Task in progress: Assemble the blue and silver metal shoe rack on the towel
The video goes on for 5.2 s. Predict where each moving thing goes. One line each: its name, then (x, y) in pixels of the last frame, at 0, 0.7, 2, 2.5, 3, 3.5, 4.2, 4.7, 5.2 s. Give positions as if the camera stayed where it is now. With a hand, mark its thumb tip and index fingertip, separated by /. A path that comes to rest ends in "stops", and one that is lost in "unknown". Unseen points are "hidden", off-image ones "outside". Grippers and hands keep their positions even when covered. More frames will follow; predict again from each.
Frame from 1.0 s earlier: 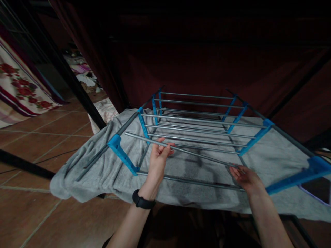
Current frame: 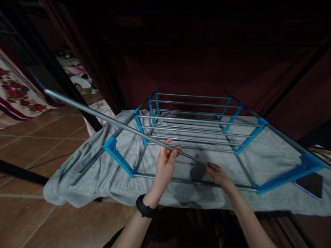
silver metal rod: (154, 140) (138, 112) (189, 153) (185, 155) (184, 156) (186, 158) (195, 160) (198, 160) (199, 159)
left hand: (177, 150)/(172, 141) (175, 150)/(170, 134) (160, 160)/(170, 151) (160, 161)/(170, 153) (161, 160)/(170, 154) (161, 161)/(170, 155) (157, 159)/(162, 158) (153, 160)/(154, 158) (152, 156)/(149, 152)
right hand: (207, 168)/(206, 166) (203, 169)/(201, 164) (215, 163)/(214, 160) (217, 162)/(216, 160) (223, 159)/(221, 156) (226, 158)/(226, 157) (235, 162)/(237, 161) (238, 162)/(239, 162) (239, 163)/(240, 162)

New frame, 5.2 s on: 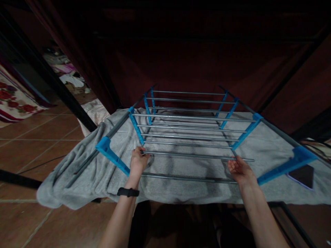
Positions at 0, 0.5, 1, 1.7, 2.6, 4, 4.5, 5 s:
left hand: (148, 155)/(145, 151) (146, 151)/(141, 149) (153, 152)/(152, 151) (158, 154)/(157, 153) (160, 154)/(158, 154) (159, 154)/(160, 153) (159, 153)/(159, 154) (150, 153)/(153, 152)

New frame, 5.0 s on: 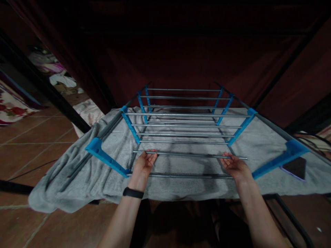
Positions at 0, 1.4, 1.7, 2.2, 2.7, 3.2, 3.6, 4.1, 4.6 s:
left hand: (146, 153)/(148, 151) (138, 152)/(137, 150) (144, 152)/(142, 151) (159, 154)/(157, 154) (173, 158)/(174, 160) (167, 161)/(173, 157) (169, 163)/(173, 161) (168, 164)/(176, 159) (169, 164)/(177, 158)
right hand: (229, 158)/(230, 155) (237, 158)/(238, 156) (236, 157)/(237, 155) (235, 157)/(236, 155) (235, 157)/(236, 155) (233, 159)/(236, 155) (236, 160)/(236, 155) (248, 163)/(240, 155) (245, 162)/(239, 156)

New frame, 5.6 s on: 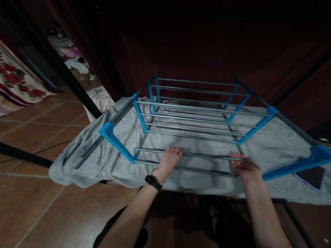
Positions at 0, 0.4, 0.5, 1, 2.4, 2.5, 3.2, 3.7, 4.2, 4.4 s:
left hand: (176, 156)/(183, 153) (176, 156)/(183, 153) (176, 156)/(183, 152) (173, 154)/(181, 150) (174, 152)/(175, 150) (174, 153)/(175, 151) (178, 154)/(179, 151) (178, 153)/(178, 151) stops

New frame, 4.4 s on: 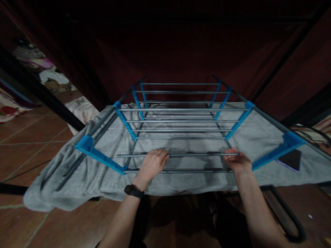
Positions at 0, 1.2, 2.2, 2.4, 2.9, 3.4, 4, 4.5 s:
left hand: (168, 157)/(168, 157) (168, 157)/(168, 156) (169, 158)/(168, 156) (170, 159)/(169, 156) (165, 157)/(165, 155) (168, 158)/(168, 155) (169, 158)/(170, 156) (172, 161)/(175, 159)
right hand: (238, 155)/(236, 150) (237, 154)/(237, 149) (239, 153)/(237, 149) (240, 154)/(237, 149) (242, 155)/(240, 151) (240, 154)/(237, 150) (233, 153)/(232, 150) (229, 153)/(228, 150)

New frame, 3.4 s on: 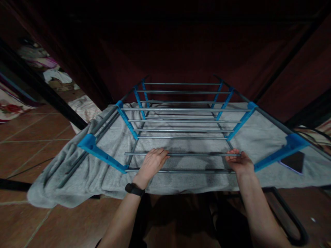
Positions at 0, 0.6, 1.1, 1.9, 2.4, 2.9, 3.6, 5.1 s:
left hand: (169, 157)/(169, 155) (170, 158)/(171, 155) (173, 160)/(176, 159) (171, 161)/(179, 155) (172, 161)/(178, 157) (171, 160)/(179, 155) (168, 157)/(172, 156) (140, 150)/(142, 147)
right hand: (241, 155)/(238, 151) (234, 153)/(234, 150) (231, 154)/(230, 151) (223, 155)/(224, 151) (223, 154)/(225, 151) (223, 154)/(224, 151) (227, 154)/(228, 151) (237, 156)/(235, 151)

